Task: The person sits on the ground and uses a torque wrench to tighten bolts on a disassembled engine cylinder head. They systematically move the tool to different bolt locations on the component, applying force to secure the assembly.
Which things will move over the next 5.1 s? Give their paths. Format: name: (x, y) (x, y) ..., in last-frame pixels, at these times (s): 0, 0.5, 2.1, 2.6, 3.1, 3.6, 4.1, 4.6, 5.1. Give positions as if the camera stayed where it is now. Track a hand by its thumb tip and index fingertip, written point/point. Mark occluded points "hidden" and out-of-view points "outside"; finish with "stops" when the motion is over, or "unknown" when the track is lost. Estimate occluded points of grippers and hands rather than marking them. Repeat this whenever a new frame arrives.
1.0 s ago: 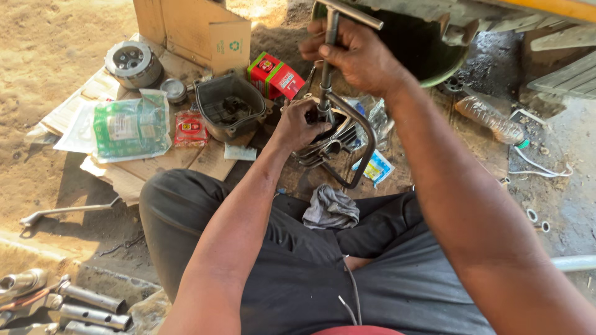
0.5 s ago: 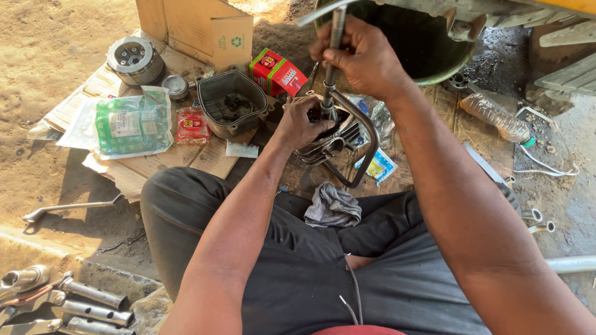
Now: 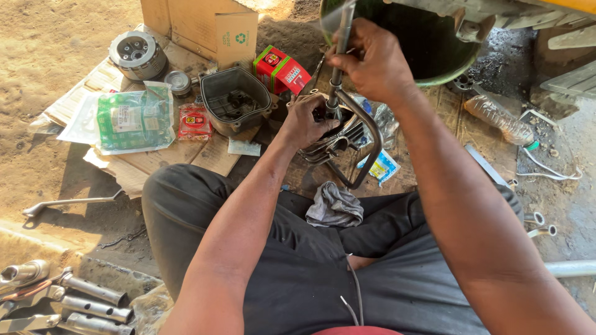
left hand: (336, 125)/(327, 110) (334, 124)/(326, 112) (332, 126)/(328, 100) (331, 127)/(329, 103) (333, 128)/(327, 101) (329, 122)/(329, 107) (328, 136)/(330, 118) stops
right hand: (329, 59)/(336, 37) (323, 58)/(335, 30) (366, 30)/(352, 7) unknown

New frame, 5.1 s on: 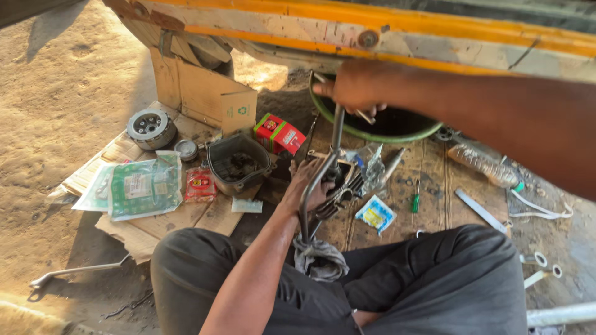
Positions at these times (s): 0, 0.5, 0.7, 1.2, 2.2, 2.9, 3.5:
metal C-shaped clamp tool with T-handle: (333, 154) (333, 155) (332, 155) (337, 155) (337, 158) (339, 154) (354, 153)
left hand: (329, 187)/(329, 167) (331, 191)/(330, 165) (338, 190)/(331, 162) (335, 180)/(329, 167) (331, 179)/(330, 162) (335, 202)/(338, 161) (342, 202)/(341, 153)
right hand: (315, 91)/(355, 112) (323, 100)/(368, 100) (324, 84)/(346, 97) (329, 99)/(361, 108) (328, 93)/(345, 110) (358, 103)/(326, 89) (350, 85)/(375, 107)

